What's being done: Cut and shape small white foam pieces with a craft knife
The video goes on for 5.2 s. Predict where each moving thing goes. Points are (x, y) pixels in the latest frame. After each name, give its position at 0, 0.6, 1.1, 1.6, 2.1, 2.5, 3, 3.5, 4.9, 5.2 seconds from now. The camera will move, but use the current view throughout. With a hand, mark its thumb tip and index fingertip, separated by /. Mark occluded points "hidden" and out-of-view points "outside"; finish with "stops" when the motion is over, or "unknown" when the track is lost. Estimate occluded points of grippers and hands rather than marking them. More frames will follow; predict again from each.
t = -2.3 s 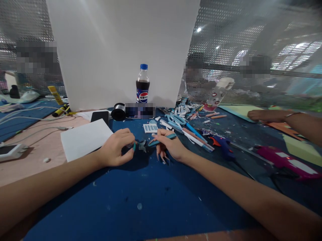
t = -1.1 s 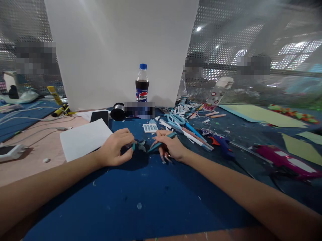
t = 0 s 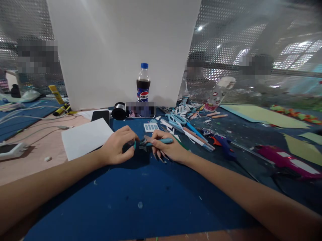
left hand: (133, 147)/(133, 147) (133, 146)/(134, 147) (133, 146)/(134, 147) (133, 146)/(131, 149) (133, 146)/(131, 150) (133, 146)/(130, 150) (133, 146)/(129, 151) (133, 148)/(129, 150) (134, 150)/(135, 146) (137, 154)/(137, 145)
right hand: (149, 141)/(154, 146) (150, 138)/(157, 145) (152, 135)/(159, 144) (155, 131)/(158, 140) (152, 135)/(156, 139) (152, 135)/(156, 141) (152, 136)/(157, 142) (154, 133)/(158, 140) stops

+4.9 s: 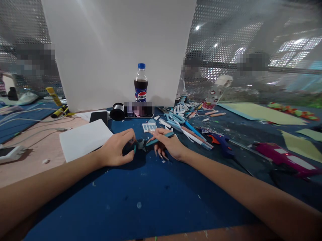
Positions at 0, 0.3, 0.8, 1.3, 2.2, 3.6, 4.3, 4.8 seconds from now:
teal marker pen: (160, 139) (161, 138) (161, 137) (160, 138) (163, 135) (161, 137) (152, 151) (152, 148)
small light blue cutout: (141, 145) (142, 145) (142, 145) (142, 146) (141, 149) (137, 142) (130, 135) (130, 135)
left hand: (132, 150)/(134, 146) (136, 154)/(135, 145) (136, 153)/(135, 145) (136, 153)/(135, 145) (137, 156)/(137, 144) (134, 141)/(137, 141) (133, 149)/(137, 151) (132, 144)/(137, 147)
right hand: (152, 132)/(154, 141) (153, 131)/(155, 140) (154, 130)/(155, 139) (152, 131)/(155, 139) (161, 125)/(158, 133) (160, 131)/(157, 136) (157, 147)/(169, 158) (155, 147)/(163, 158)

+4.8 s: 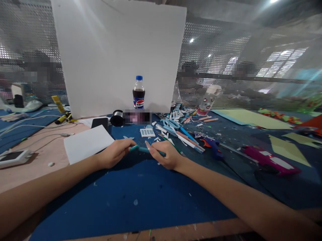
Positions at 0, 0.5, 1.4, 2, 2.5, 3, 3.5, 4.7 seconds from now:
teal marker pen: (147, 151) (172, 125) (182, 136) stops
white foam card with blue stripes: (147, 133) (147, 133) (146, 133) (141, 141) (139, 140) (133, 142) (133, 144) (131, 140)
thin green pencil: (173, 150) (173, 150) (173, 150) (173, 150) (173, 150) (173, 150) (173, 150) (166, 136)
left hand: (130, 147)/(134, 150) (133, 143)/(132, 134) (138, 153)/(140, 134) (133, 144)/(132, 134) (136, 151)/(136, 132) (134, 152)/(134, 138) (134, 152)/(134, 137) (133, 144)/(129, 133)
right hand: (150, 149)/(157, 158) (170, 124)/(176, 128) (150, 143)/(152, 129) (153, 141)/(150, 134) (148, 136)/(144, 129) (128, 127)/(130, 122) (152, 131)/(153, 126) (164, 135)/(164, 137)

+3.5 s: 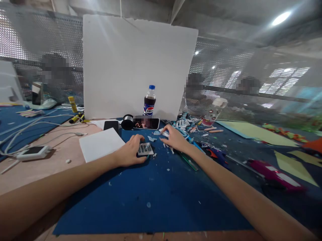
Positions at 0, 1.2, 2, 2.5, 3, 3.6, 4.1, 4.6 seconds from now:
thin green pencil: (188, 161) (180, 144) (181, 152) (182, 151) (184, 139) (184, 136) (181, 153) (185, 149)
left hand: (145, 156)/(145, 142) (145, 149)/(141, 138) (144, 148)/(140, 137) (145, 149)/(141, 138) (144, 148)/(140, 137) (145, 150)/(142, 138) (147, 153)/(143, 139) (149, 162)/(148, 135)
right hand: (162, 138)/(163, 133) (174, 142)/(173, 145) (167, 139)/(164, 143) (168, 137)/(167, 143) (171, 136)/(172, 144) (173, 136)/(171, 142) (165, 139)/(162, 142) (172, 134)/(168, 142)

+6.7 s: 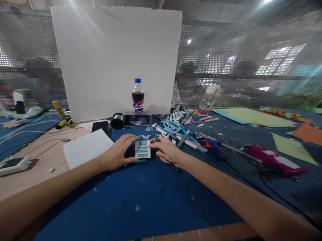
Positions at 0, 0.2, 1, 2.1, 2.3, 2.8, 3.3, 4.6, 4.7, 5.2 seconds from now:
thin green pencil: (167, 153) (167, 152) (158, 147) (162, 148) (163, 148) (163, 146) (163, 147) (161, 147) (161, 147) (161, 144)
left hand: (138, 157)/(141, 138) (139, 158)/(142, 141) (136, 168)/(143, 139) (130, 144)/(125, 150) (129, 145)/(128, 147) (131, 143)/(134, 132) (137, 158)/(140, 139) (135, 161)/(140, 143) (136, 161)/(140, 141) (137, 164)/(137, 138)
right hand: (149, 144)/(151, 143) (150, 140)/(153, 140) (147, 159)/(149, 129) (153, 157)/(150, 133) (155, 158)/(149, 137) (155, 157)/(149, 138) (152, 159)/(148, 136) (151, 159)/(146, 135) (150, 159)/(147, 134) (150, 150)/(150, 133)

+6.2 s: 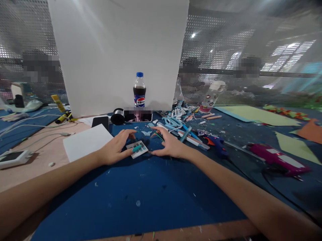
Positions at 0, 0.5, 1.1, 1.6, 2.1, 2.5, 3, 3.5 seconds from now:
white foam card with blue stripes: (137, 149) (146, 151) stops
thin green pencil: (164, 141) (165, 139) (164, 134) hidden hidden hidden hidden hidden
left hand: (135, 149)/(138, 132) (136, 158)/(139, 134) (142, 159)/(141, 133) (140, 162)/(141, 133) (152, 186)/(156, 153) (150, 187)/(155, 155) (149, 183)/(154, 155) (150, 181)/(154, 155)
right hand: (151, 153)/(150, 127) (153, 144)/(155, 128) (160, 133)/(155, 125) (165, 138)/(151, 131) (162, 134)/(149, 127) (163, 138)/(152, 132) (165, 142)/(149, 141) (164, 142)/(148, 141)

